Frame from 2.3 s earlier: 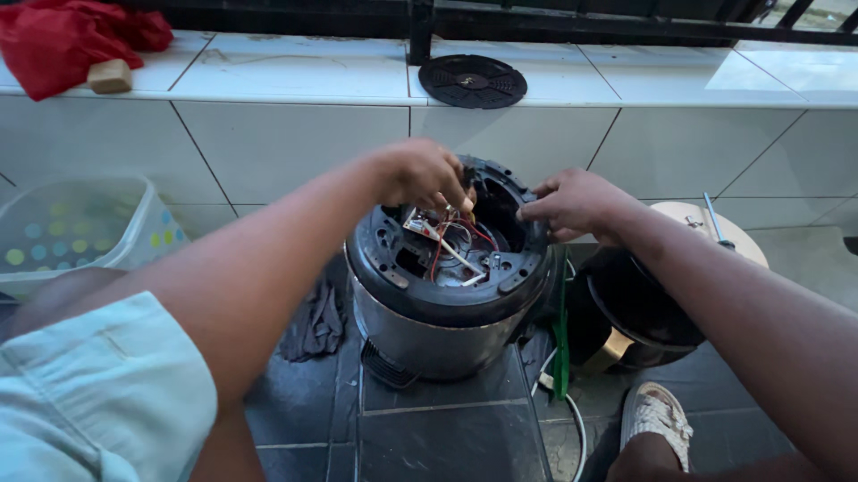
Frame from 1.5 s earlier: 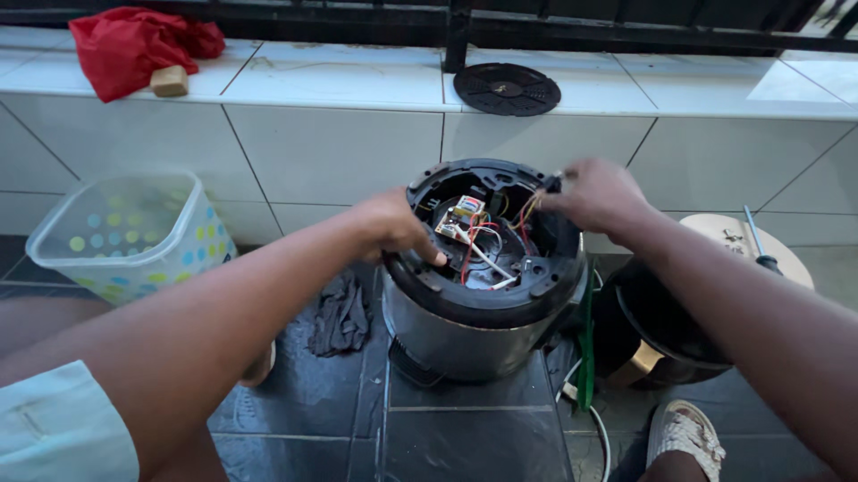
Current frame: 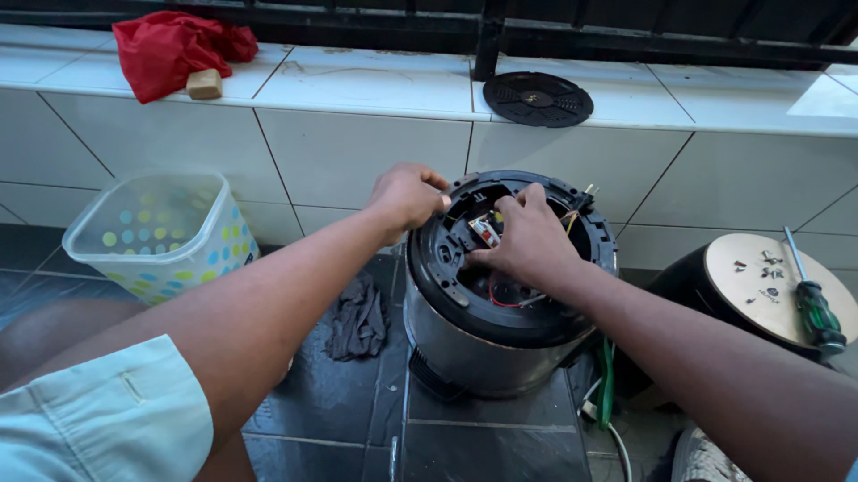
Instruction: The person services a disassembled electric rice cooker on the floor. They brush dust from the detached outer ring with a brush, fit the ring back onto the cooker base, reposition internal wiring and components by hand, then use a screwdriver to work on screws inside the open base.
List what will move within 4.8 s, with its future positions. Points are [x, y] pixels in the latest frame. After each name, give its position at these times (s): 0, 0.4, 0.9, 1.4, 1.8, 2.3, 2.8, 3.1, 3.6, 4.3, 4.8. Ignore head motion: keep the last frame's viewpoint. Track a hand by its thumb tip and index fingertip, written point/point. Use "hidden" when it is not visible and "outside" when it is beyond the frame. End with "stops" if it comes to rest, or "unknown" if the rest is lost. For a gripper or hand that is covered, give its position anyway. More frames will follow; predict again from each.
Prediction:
black plastic cooker base ring: [512, 257] [512, 256] [509, 256] [512, 257] [512, 259] [511, 262] [520, 268] [525, 275] stops
left hand: [448, 201]/[447, 189] [463, 198]/[442, 196] [456, 194]/[449, 186] [452, 196]/[451, 187] [456, 226]/[447, 186] [432, 201]/[438, 205] [463, 228]/[440, 202] [449, 206]/[449, 205] [457, 209]/[453, 206] [469, 253]/[450, 199] [458, 226]/[449, 204]
right hand: [466, 267]/[502, 203] [468, 269]/[502, 206] [469, 266]/[498, 205] [471, 267]/[475, 205] [471, 270]/[477, 217] [489, 266]/[506, 195] [504, 233]/[508, 198] [477, 232]/[490, 213] [467, 226]/[476, 227] [471, 227]/[484, 218] [481, 222]/[491, 216]

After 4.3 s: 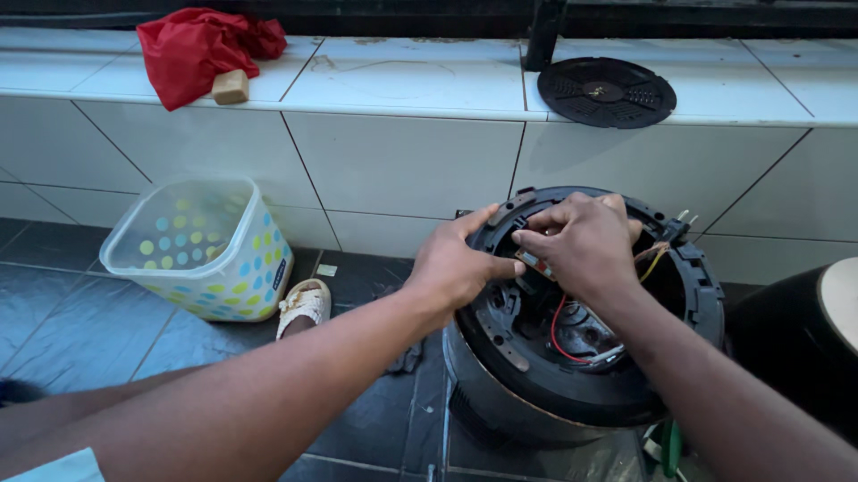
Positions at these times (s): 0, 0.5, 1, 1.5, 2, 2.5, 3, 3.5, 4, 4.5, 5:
small circuit board with wires: [536, 261] [542, 259] [537, 256] [547, 243] [545, 241] [541, 244] [542, 243] [542, 243] [533, 246] [561, 240] hidden
black power socket with prongs: [676, 230] [676, 230] [676, 230] [676, 230] [676, 230] [676, 230] [676, 230] [676, 230] [676, 230] [661, 222] [650, 215]
left hand: [517, 273]/[495, 208] [504, 240]/[493, 212] [520, 311]/[464, 216] [524, 293]/[479, 227] [529, 294]/[493, 229] [532, 296]/[507, 236] [542, 309]/[505, 220] [530, 301]/[490, 217] [527, 305]/[490, 220] [556, 239]/[525, 206] [582, 243]/[555, 208]
right hand: [518, 238]/[533, 227] [531, 236]/[542, 227] [536, 282]/[543, 245] [528, 288]/[531, 274] [531, 285]/[527, 270] [537, 282]/[529, 266] [535, 276]/[526, 259] [541, 289]/[535, 274] [530, 282]/[527, 268] [593, 232]/[615, 217] [617, 227]/[639, 198]

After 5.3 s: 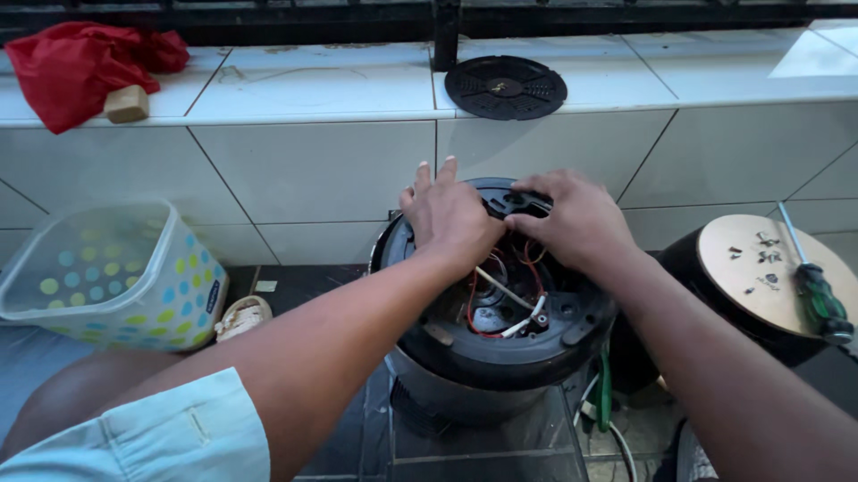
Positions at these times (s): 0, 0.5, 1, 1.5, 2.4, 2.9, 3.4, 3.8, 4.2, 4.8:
black power socket with prongs: [527, 209] [518, 216] [514, 220] [515, 222] [494, 211] [498, 209] [511, 224] [504, 228] [499, 222] [499, 219]
left hand: [502, 224]/[476, 207] [496, 223]/[479, 208] [494, 221]/[480, 207] [489, 218]/[474, 207] [499, 225]/[487, 210] [495, 219]/[478, 202] [505, 234]/[489, 217] stops
right hand: [514, 220]/[521, 185] [532, 205]/[519, 199] [517, 214]/[522, 200] [524, 215]/[527, 204] [514, 221]/[516, 214] [519, 220]/[520, 212] [528, 222]/[528, 216] [523, 228]/[524, 213] stops

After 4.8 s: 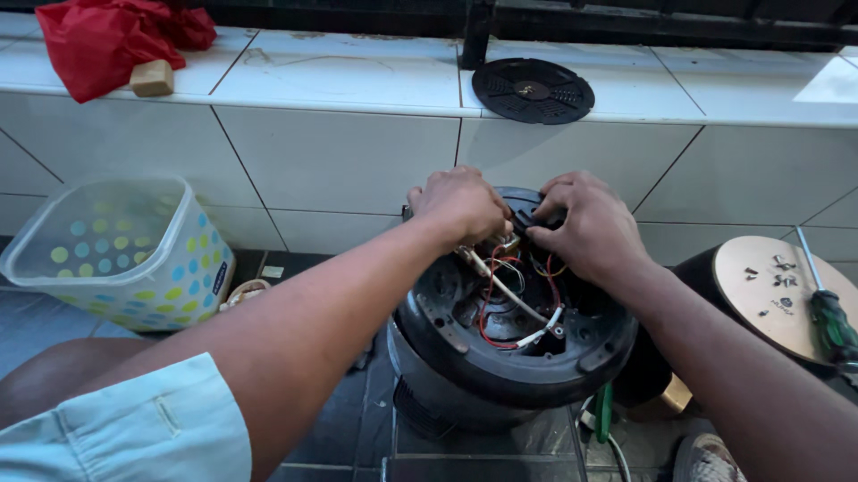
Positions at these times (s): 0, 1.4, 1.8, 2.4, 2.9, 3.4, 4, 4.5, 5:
black plastic cooker base ring: [516, 293] [518, 299] [512, 298] [512, 298] [513, 300] [505, 294] [502, 294] [496, 294] [504, 295]
left hand: [507, 233]/[510, 215] [516, 244]/[497, 223] [511, 250]/[496, 229] [512, 258]/[502, 236] [530, 271]/[488, 221] [484, 206]/[482, 188] [473, 206]/[471, 186] [487, 209]/[490, 204] [499, 226]/[497, 208]
right hand: [535, 234]/[542, 219] [533, 238]/[545, 228] [527, 237]/[530, 222] [542, 230]/[540, 219] [542, 229]/[545, 213] [523, 242]/[538, 231] [516, 245]/[523, 239] [516, 245]/[523, 233] [515, 245]/[526, 231]

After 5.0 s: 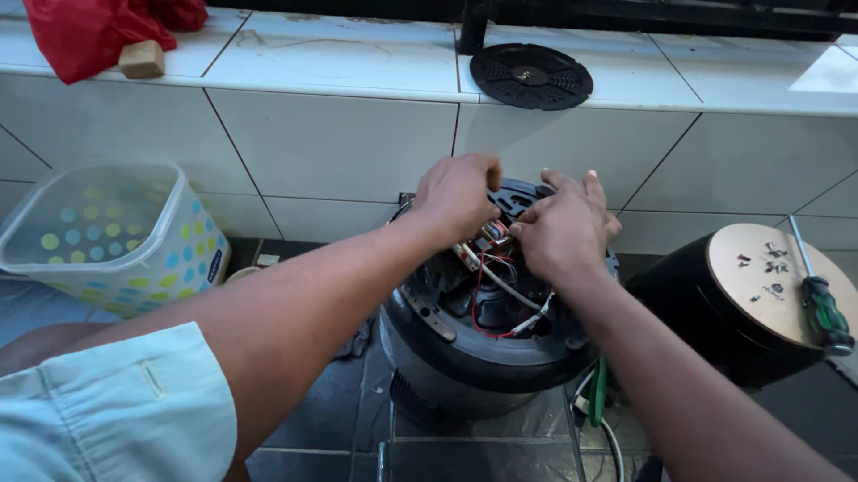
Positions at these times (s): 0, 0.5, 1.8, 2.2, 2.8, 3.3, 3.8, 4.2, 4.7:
small circuit board with wires: [480, 244] [482, 242] [475, 253] [476, 249] [479, 235] [479, 235] [479, 235] [486, 228] [484, 234]
left hand: [496, 213]/[494, 195] [481, 213]/[471, 171] [507, 240]/[474, 195] [503, 242]/[469, 202] [436, 215]/[428, 179] [456, 208]/[452, 155] [471, 200]/[481, 175] [500, 257]/[476, 177] [464, 213]/[471, 172]
right hand: [512, 232]/[523, 219] [512, 230]/[523, 208] [510, 220]/[526, 181] [516, 225]/[529, 190] [509, 241]/[510, 197] [520, 241]/[525, 226] [528, 239]/[512, 220] [529, 241]/[510, 217] [523, 244]/[519, 222]

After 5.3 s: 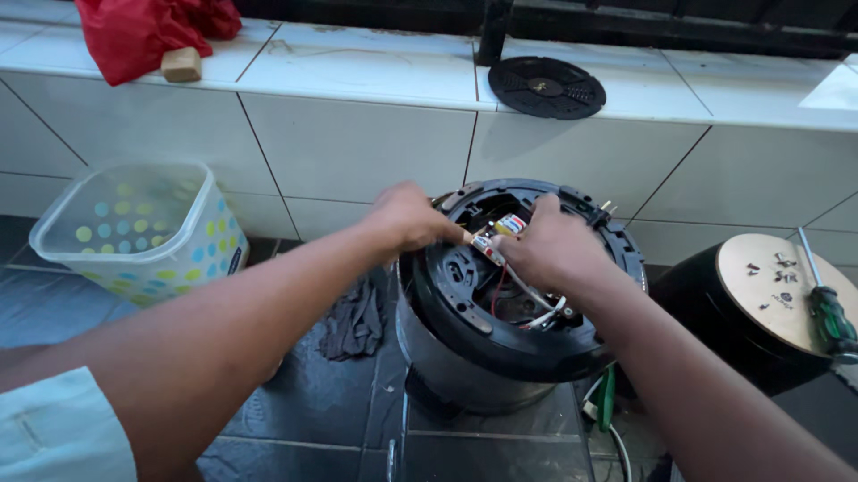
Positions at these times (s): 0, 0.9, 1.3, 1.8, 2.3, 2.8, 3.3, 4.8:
small circuit board with wires: [496, 237] [495, 227] [487, 227] [484, 219] [482, 222] [479, 228] [484, 243] [476, 234]
left hand: [468, 244]/[427, 234] [475, 241]/[435, 220] [461, 224]/[448, 195] [456, 220]/[443, 193] [454, 220]/[439, 185] [458, 224]/[439, 185] [457, 225]/[443, 188] [471, 274]/[438, 193]
right hand: [496, 238]/[545, 214] [482, 236]/[512, 226] [481, 223]/[508, 209] [466, 226]/[472, 223] [463, 226]/[478, 209] [461, 221]/[476, 208] [468, 218]/[474, 209] [482, 281]/[472, 254]

